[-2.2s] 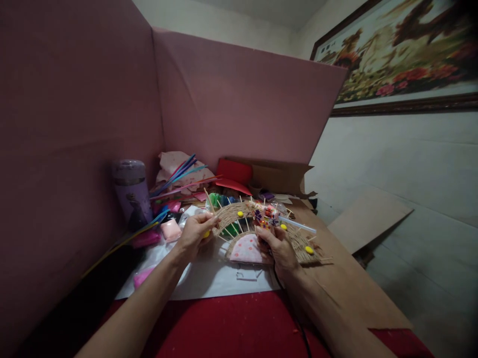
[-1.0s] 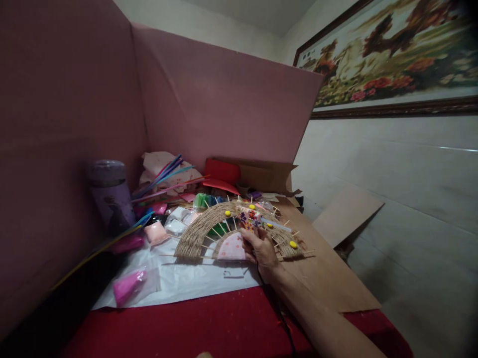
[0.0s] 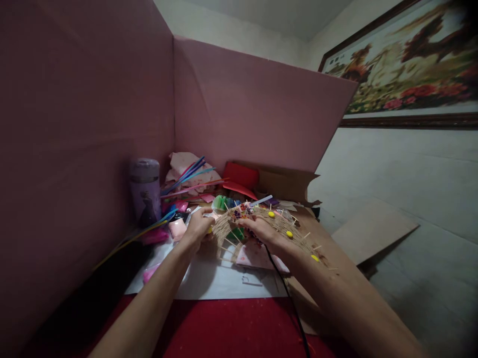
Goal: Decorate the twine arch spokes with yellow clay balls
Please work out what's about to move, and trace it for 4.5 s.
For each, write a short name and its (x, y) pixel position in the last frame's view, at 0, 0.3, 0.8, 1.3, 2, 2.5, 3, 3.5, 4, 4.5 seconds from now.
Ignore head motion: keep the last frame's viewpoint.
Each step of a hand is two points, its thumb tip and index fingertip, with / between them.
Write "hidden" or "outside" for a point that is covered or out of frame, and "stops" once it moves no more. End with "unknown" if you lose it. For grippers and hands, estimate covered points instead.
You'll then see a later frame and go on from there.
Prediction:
colorful patterned hot glue gun: (243, 212) (251, 207) (241, 212) (240, 211) (241, 212) (241, 212) (242, 211) (242, 212) (275, 213) (333, 243)
right hand: (238, 220)/(244, 228) (246, 215)/(252, 222) (238, 221)/(242, 229) (237, 221)/(242, 230) (237, 222)/(244, 231) (237, 222)/(247, 233) (237, 222)/(243, 230) (238, 220)/(245, 230) (267, 217)/(273, 232) (333, 250)/(328, 245)

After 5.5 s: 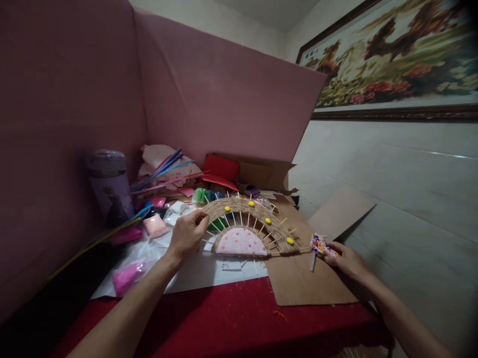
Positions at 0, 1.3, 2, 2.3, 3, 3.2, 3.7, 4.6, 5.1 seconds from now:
twine arch fan with stick spokes: (240, 224) (239, 225) (236, 218) stops
colorful patterned hot glue gun: (320, 246) (316, 235) (318, 240) (319, 234) (313, 240) (315, 236) (307, 246) (310, 257) (309, 262)
left hand: (207, 218)/(210, 224) (231, 249)/(230, 246) (229, 243)/(235, 238) (223, 243)/(231, 238) (220, 234)/(226, 225) (219, 233)/(224, 225) (217, 234)/(224, 221) stops
right hand: (325, 252)/(321, 243) (324, 244)/(315, 230) (327, 247)/(316, 234) (327, 243)/(318, 229) (323, 247)/(311, 233) (322, 247)/(310, 233) (304, 251)/(296, 240) (322, 265)/(335, 274) (339, 280)/(333, 276)

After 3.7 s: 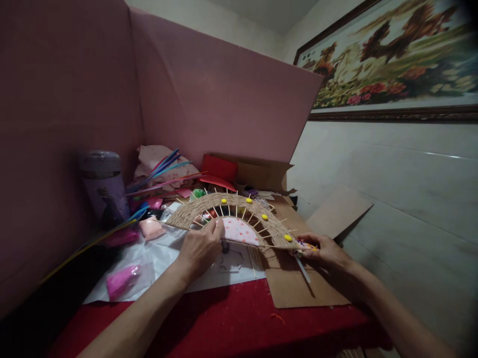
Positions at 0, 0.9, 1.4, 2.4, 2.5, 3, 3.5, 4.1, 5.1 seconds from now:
colorful patterned hot glue gun: (305, 248) (308, 258) (307, 263) stops
yellow clay lump: hidden hidden hidden hidden (210, 248) (216, 240) (218, 235) (212, 237) (216, 243)
left hand: (214, 235)/(221, 222) (214, 236)/(221, 220) (216, 235)/(222, 219) (220, 221)/(224, 237) (216, 217)/(224, 230) (218, 221)/(222, 235) (226, 231)/(225, 234) (225, 232)/(222, 238) (221, 235)/(220, 235)
right hand: (302, 253)/(294, 241) (319, 266)/(333, 275) (336, 281)/(330, 278) (247, 254)/(246, 261) (227, 250)/(223, 247) (224, 240)/(216, 234) (226, 240)/(219, 236) (226, 238)/(219, 235) (224, 241)/(221, 239)

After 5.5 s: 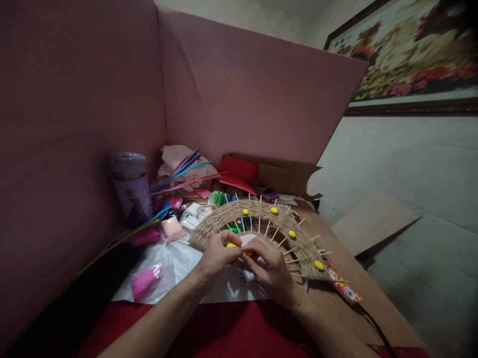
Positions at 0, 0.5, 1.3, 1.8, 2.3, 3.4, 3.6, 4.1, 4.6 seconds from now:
yellow clay lump: (231, 246) (220, 238) (233, 260) (231, 260) (233, 254) (231, 252) (234, 257) (225, 247) (230, 266)
left hand: (245, 252)/(241, 245) (239, 231)/(235, 237) (250, 241)/(244, 259) (247, 236)/(243, 253) (242, 231)/(246, 238) (237, 225)/(239, 242) (243, 230)/(244, 248) (250, 239)/(242, 245) (252, 245)/(247, 254)
right hand: (244, 257)/(240, 258) (254, 241)/(246, 243) (249, 252)/(245, 245) (253, 251)/(249, 239) (250, 250)/(244, 246) (263, 236)/(259, 240) (259, 238)/(258, 241) (256, 242)/(258, 235) (251, 252)/(252, 247)

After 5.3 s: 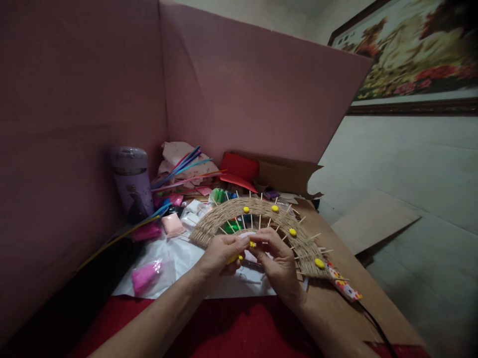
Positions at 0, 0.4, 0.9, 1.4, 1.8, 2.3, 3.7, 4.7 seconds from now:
yellow clay lump: (238, 259) (239, 257) (235, 250) (225, 245) (225, 246) (226, 242) hidden (233, 259)
left hand: (251, 235)/(244, 253) (252, 237)/(244, 252) (245, 229)/(237, 244) (236, 233)/(237, 236) (241, 228)/(238, 232) (247, 230)/(247, 243) (250, 237)/(250, 233) (248, 231)/(246, 253)
right hand: (250, 247)/(248, 238) (251, 245)/(248, 242) (252, 245)/(251, 244) (254, 244)/(254, 242) (260, 236)/(254, 232) (252, 245)/(257, 233) (257, 238)/(256, 229) (250, 248)/(247, 244)

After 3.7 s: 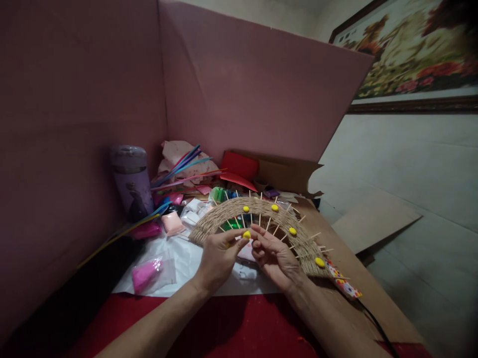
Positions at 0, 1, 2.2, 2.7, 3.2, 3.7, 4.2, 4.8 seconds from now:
small yellow clay ball: (247, 235) (248, 243) stops
left hand: (249, 235)/(249, 231) (247, 229)/(245, 251) (252, 236)/(243, 254) (249, 231)/(247, 251) (252, 237)/(241, 252) (248, 232)/(247, 253) (249, 234)/(243, 250) (251, 235)/(243, 251)
right hand: (257, 236)/(255, 227) (249, 246)/(247, 243) stops

